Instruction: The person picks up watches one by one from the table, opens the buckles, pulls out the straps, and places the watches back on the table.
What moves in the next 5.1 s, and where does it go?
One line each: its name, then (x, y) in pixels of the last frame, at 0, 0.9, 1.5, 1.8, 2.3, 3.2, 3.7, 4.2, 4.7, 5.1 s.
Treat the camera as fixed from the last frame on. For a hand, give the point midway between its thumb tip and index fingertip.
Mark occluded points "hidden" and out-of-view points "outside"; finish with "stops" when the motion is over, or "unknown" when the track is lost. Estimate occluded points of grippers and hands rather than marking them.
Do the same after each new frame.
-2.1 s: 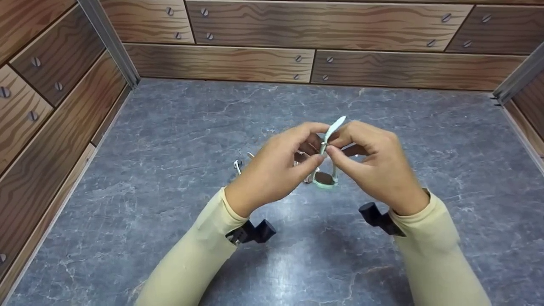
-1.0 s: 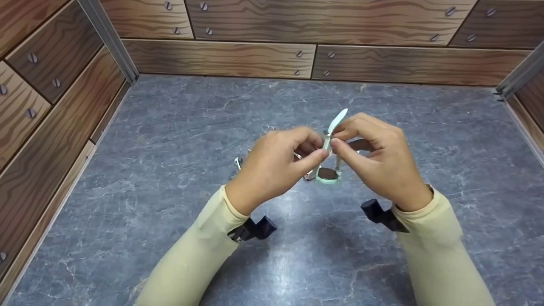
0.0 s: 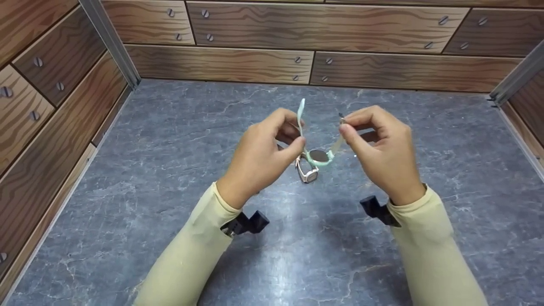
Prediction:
mint green wristwatch: (319, 153) (284, 174) (277, 176) stops
pale pink wristwatch: (306, 170) (306, 170) (306, 170) (306, 170) (306, 170) (306, 170) (306, 170) (303, 162) (306, 159) (314, 148)
left hand: (311, 140) (288, 154) (276, 166) (278, 152) (276, 119) (280, 132) (281, 138) (283, 144) (284, 145) (292, 150)
right hand: (349, 130) (297, 162) (282, 162) (293, 152) (350, 126) (340, 141) (322, 161) (319, 169) (323, 166) (330, 157)

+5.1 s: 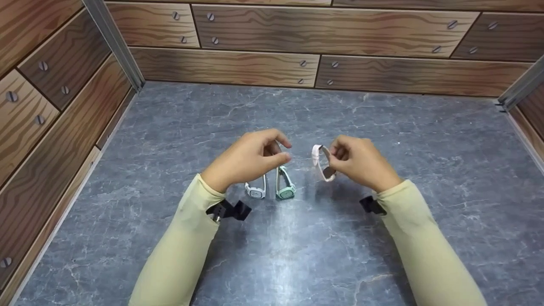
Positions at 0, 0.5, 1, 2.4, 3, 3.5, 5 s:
pale pink wristwatch: (324, 164) (332, 156) (335, 156) (327, 179) (326, 181) (326, 180) (326, 173)
left hand: (298, 157) (305, 157) (331, 160) (339, 168) (338, 167) stops
right hand: (336, 163) (349, 154) (352, 154) (338, 167) (338, 164) stops

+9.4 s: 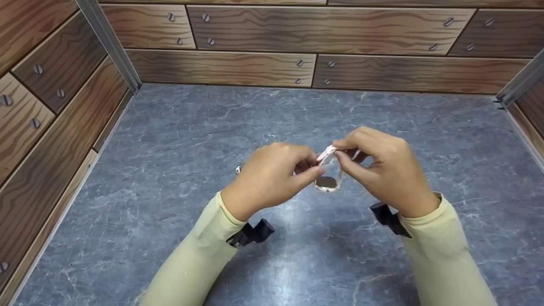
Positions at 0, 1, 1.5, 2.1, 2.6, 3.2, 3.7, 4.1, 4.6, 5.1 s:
pale pink wristwatch: (329, 170) (328, 171) (330, 164) (322, 173) (312, 182) (311, 190) stops
left hand: (328, 175) (328, 174) (330, 166) (336, 163) (334, 173) (333, 181) (334, 185) (334, 180) (333, 177) (334, 181)
right hand: (342, 156) (340, 158) (344, 153) (334, 161) (334, 170) (333, 181) (339, 182) (341, 179) (336, 177) (334, 180)

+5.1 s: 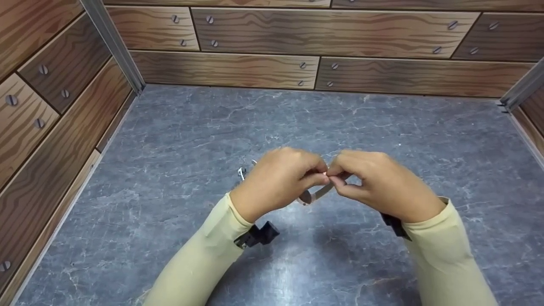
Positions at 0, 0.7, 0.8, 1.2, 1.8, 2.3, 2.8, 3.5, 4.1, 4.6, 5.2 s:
right hand: (337, 183) (341, 183) (341, 182) (343, 181) (347, 179) (337, 183) (342, 187) (347, 175) (336, 182) (346, 186) (347, 177)

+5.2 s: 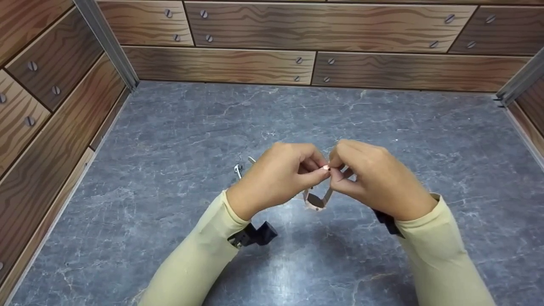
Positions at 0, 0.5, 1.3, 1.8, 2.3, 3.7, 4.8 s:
left hand: (333, 177) (335, 178) (332, 186) (334, 180) (335, 177) (334, 185) (337, 167)
right hand: (344, 173) (336, 174) (339, 185) (344, 180) (341, 174) (339, 184) (343, 166)

